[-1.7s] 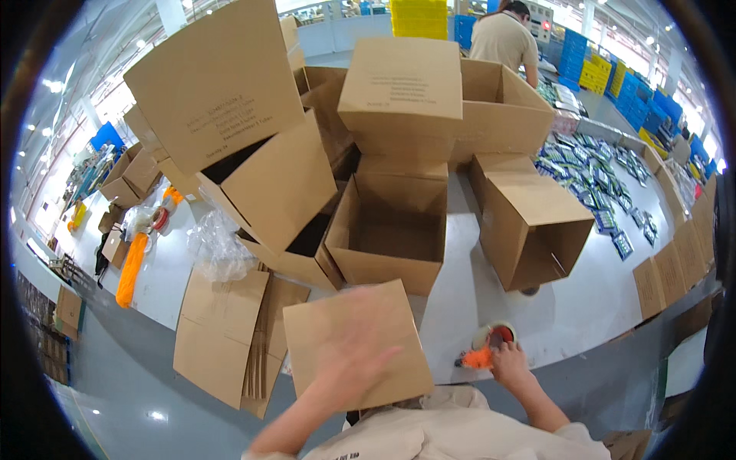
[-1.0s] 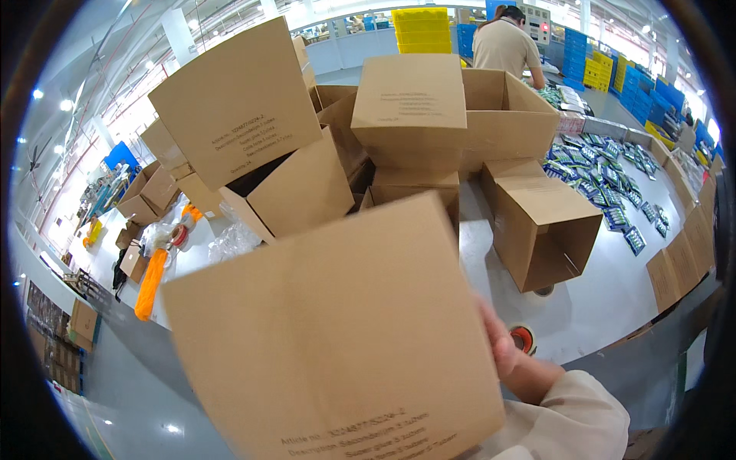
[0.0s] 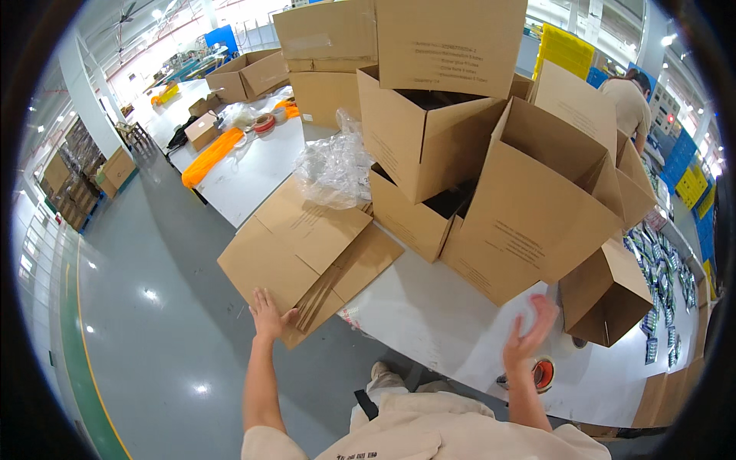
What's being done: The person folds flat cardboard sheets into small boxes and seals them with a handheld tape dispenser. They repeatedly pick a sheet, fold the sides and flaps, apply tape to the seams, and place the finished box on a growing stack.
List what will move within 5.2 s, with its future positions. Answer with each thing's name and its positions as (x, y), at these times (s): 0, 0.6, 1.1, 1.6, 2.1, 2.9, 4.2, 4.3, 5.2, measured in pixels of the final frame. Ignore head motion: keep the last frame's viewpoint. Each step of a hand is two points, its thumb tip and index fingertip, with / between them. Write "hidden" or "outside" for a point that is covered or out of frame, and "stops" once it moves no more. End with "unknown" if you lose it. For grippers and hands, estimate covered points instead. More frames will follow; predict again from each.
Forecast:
brown foldable cardboard box: (290, 244) (401, 321) (416, 317) (413, 342) (386, 303) (423, 337) (431, 314) (429, 315) (436, 322)
left hand: (284, 308)/(263, 291) (378, 391)/(358, 393) (403, 371)/(353, 314) (367, 365)/(376, 362) (281, 293)/(298, 310) (390, 310)/(347, 253) (373, 323)/(382, 290) (376, 325)/(385, 293) (387, 330)/(393, 300)
right hand: (521, 313)/(535, 300) (383, 337)/(405, 278) (421, 319)/(431, 275) (413, 298)/(430, 248) (485, 326)/(466, 275) (456, 347)/(491, 295) (496, 329)/(497, 300) (488, 330)/(490, 301) (486, 328)/(502, 296)

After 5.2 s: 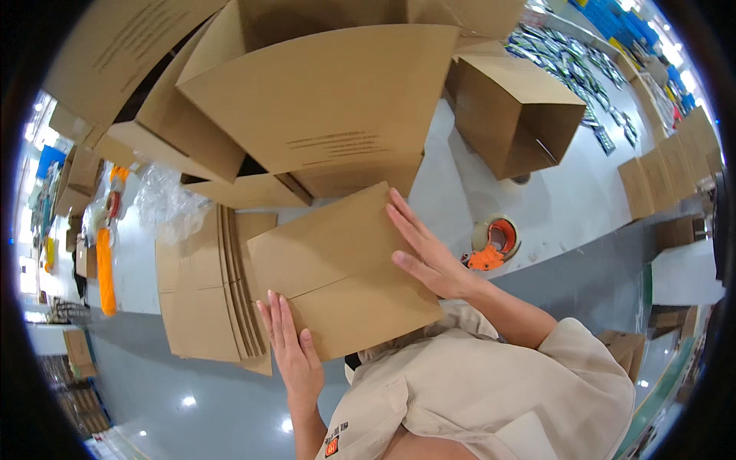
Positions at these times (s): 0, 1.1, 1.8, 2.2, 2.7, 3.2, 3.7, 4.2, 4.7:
brown foldable cardboard box: (343, 276) (347, 269) (345, 265) (345, 265) (350, 260) (332, 271) (355, 265) (350, 265) (333, 256)
orange handheld tape dispenser: (491, 246) (361, 268) (352, 269) (328, 265) (327, 264) (321, 265) (488, 200) (442, 240) (437, 235)
left hand: (300, 328)/(282, 297) (292, 309)/(280, 287) (292, 275)/(302, 271) (273, 283)/(280, 285) (301, 293)/(277, 287) (319, 320)/(253, 245) (322, 316)/(267, 241) (312, 326)/(260, 250) (438, 286)/(406, 266)
right hand: (392, 257)/(386, 207) (355, 277)/(380, 248) (344, 281)/(378, 248) (314, 279)/(354, 246) (311, 277)/(355, 245) (298, 284)/(354, 238) (477, 203)/(501, 187) (444, 241)/(431, 238) (432, 240)/(445, 225)

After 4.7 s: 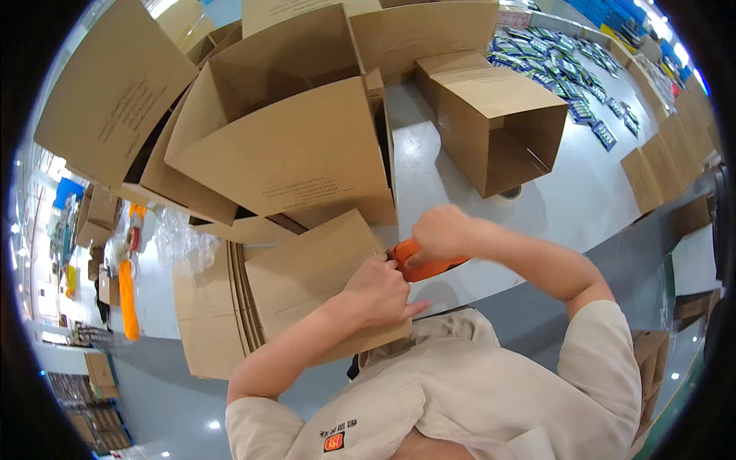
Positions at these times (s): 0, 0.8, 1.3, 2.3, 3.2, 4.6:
brown foldable cardboard box: (322, 285) (325, 303) (164, 316) outside (246, 43) (246, 43)
orange handheld tape dispenser: (425, 259) (473, 255) (473, 255) (473, 255) (473, 255) hidden
left hand: (421, 310)/(392, 291) (266, 337)/(275, 332) (187, 387)/(189, 378) (179, 303)/(171, 291) (416, 306)/(415, 302) (451, 266)/(446, 264)
right hand: (420, 264)/(433, 248) (361, 264)/(360, 248) outside/(175, 324) (297, 97)/(279, 4) (449, 347)/(453, 341) (579, 264)/(580, 262)

